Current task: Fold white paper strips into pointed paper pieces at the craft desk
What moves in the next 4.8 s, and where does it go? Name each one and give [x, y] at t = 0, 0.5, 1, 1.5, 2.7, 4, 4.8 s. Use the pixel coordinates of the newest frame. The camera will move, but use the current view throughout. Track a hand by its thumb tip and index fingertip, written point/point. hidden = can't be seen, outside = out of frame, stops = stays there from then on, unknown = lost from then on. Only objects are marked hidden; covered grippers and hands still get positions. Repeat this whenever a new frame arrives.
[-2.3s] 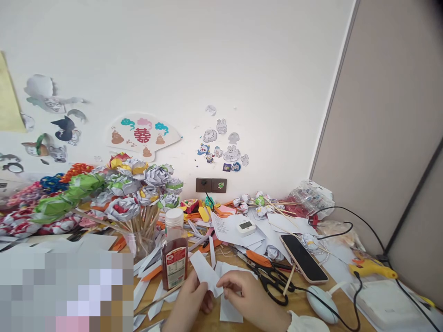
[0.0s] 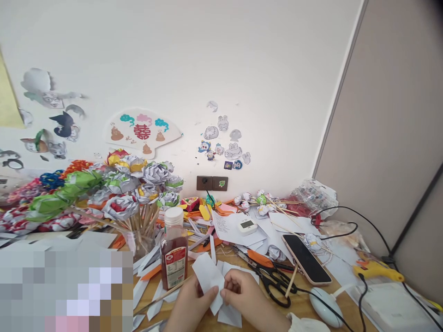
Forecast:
folded white paper strip: [210, 281] [211, 284] [208, 281] [219, 296] [219, 299] [217, 300] [223, 307]
left hand: [217, 287]/[216, 279] [219, 289]/[219, 282] [220, 281]/[217, 283] [215, 272]/[214, 287] [221, 279]/[216, 295] [217, 274]/[217, 280] [222, 281]/[212, 294]
right hand: [223, 294]/[225, 294] [223, 284]/[227, 296] [225, 287]/[227, 293] [234, 271]/[224, 274] [222, 281]/[222, 285] [222, 293]/[209, 274] [225, 283]/[223, 292]

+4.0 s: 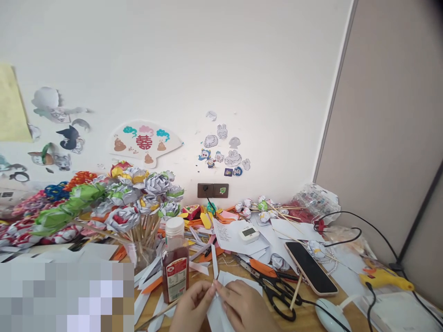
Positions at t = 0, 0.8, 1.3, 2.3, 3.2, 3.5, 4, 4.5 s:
folded white paper strip: [219, 314] [226, 322] [225, 320] [225, 321] [222, 317] [223, 320] [228, 311] [222, 297]
left hand: [219, 286]/[219, 293] [224, 294]/[214, 308] [225, 297]/[213, 313] [222, 292]/[215, 312] stops
right hand: [225, 306]/[211, 286] [227, 295]/[225, 305] [228, 298]/[228, 308] [226, 298]/[227, 308] [226, 298]/[227, 310] [225, 297]/[226, 309] [229, 285]/[231, 297] [229, 280]/[228, 289]

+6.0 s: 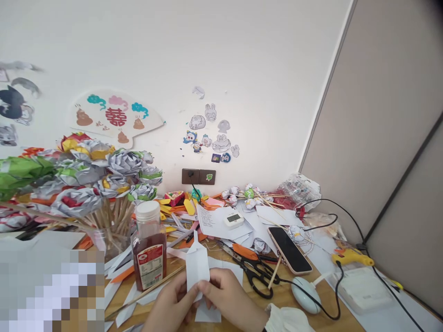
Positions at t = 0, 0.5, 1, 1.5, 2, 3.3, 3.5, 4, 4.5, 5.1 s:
folded white paper strip: [197, 268] [197, 268] [198, 267] [194, 269] [196, 268] [194, 270] [192, 270] [193, 294] [198, 289] [205, 303]
left hand: [207, 279]/[202, 290] [209, 280]/[203, 291] [209, 280]/[204, 290] [205, 278]/[199, 289] [205, 276]/[200, 289] [203, 276]/[199, 290] [202, 276]/[196, 292] [193, 268]/[197, 277] [197, 272]/[194, 287] [204, 279]/[196, 299]
right hand: [198, 281]/[198, 297] [200, 280]/[200, 298] [201, 282]/[200, 296] [203, 290]/[203, 296] [199, 286]/[200, 297] [196, 293]/[200, 299] [200, 288]/[204, 296] [209, 276]/[208, 283] [205, 276]/[201, 269] [205, 276]/[197, 270]

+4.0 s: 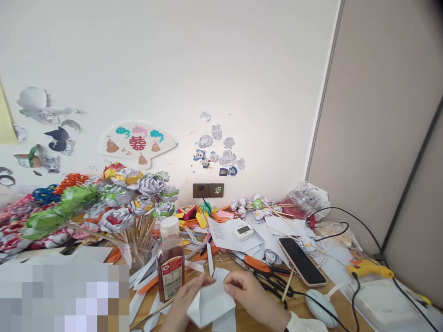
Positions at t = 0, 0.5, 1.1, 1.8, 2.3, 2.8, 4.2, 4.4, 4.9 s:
folded white paper strip: [211, 303] [215, 299] [222, 313] [218, 311] [217, 306] [219, 311] [222, 317] stops
left hand: [210, 278]/[214, 288] [214, 282]/[212, 297] [221, 289]/[215, 308] [217, 283]/[214, 304] [218, 283]/[212, 304] [217, 283]/[213, 302] [218, 285]/[215, 304] [219, 286]/[216, 304] [220, 288]/[216, 305]
right hand: [225, 286]/[224, 293] [221, 287]/[216, 281] [221, 287]/[214, 281] [221, 289]/[213, 286] [220, 289]/[211, 284] [222, 290]/[213, 282] [219, 291]/[219, 295] stops

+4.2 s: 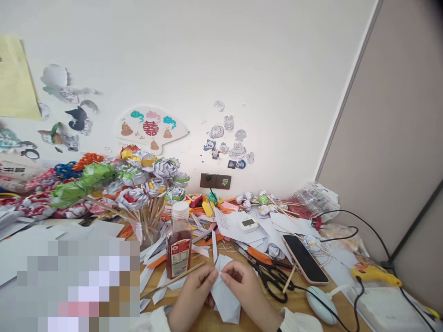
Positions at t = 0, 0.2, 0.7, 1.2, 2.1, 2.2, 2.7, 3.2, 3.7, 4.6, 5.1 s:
folded white paper strip: [225, 298] [225, 299] [227, 299] [223, 271] [223, 270] [223, 270] [222, 275] [222, 278] [223, 286] [223, 288] [224, 284]
left hand: [223, 269]/[219, 286] [223, 271]/[220, 286] [225, 272]/[220, 287] [217, 261]/[210, 273] [218, 266]/[220, 261] [217, 265]/[220, 259] [218, 263]/[219, 272] [225, 274]/[221, 275] [225, 278]/[223, 281] [226, 278]/[221, 290] [224, 278]/[222, 286]
right hand: [223, 274]/[222, 279] [223, 276]/[223, 280] [224, 274]/[221, 278] [230, 265]/[227, 269] [232, 262]/[229, 261] [232, 262]/[230, 262] [233, 265]/[228, 267] [230, 270]/[227, 270] [228, 272]/[223, 275] [225, 277]/[223, 281] [231, 272]/[225, 270]

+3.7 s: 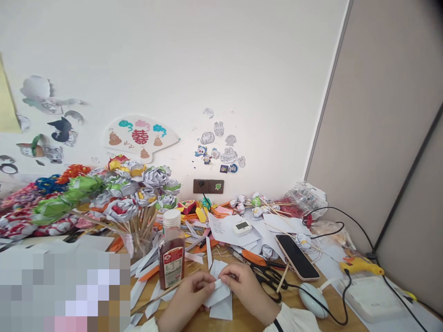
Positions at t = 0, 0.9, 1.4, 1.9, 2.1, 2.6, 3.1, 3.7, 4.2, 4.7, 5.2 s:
folded white paper strip: [217, 292] [218, 295] [219, 290] [221, 289] [220, 290] [216, 281] [219, 299] [223, 293] [220, 277] stops
left hand: [219, 283]/[218, 287] [220, 284]/[216, 296] [218, 283]/[217, 293] [219, 285]/[222, 282] [219, 287]/[222, 288] [218, 280]/[213, 285] [220, 280]/[213, 288] [220, 278]/[216, 287] [215, 272]/[211, 277] [216, 276]/[214, 274] [215, 276]/[217, 273]
right hand: [223, 277]/[218, 281] [220, 283]/[218, 287] [226, 277]/[219, 276] [229, 272]/[223, 263] [229, 273]/[224, 261] [229, 261]/[225, 265] [219, 279]/[217, 276] [221, 280]/[217, 284] [225, 284]/[222, 276] [224, 276]/[223, 271] [226, 274]/[219, 271]

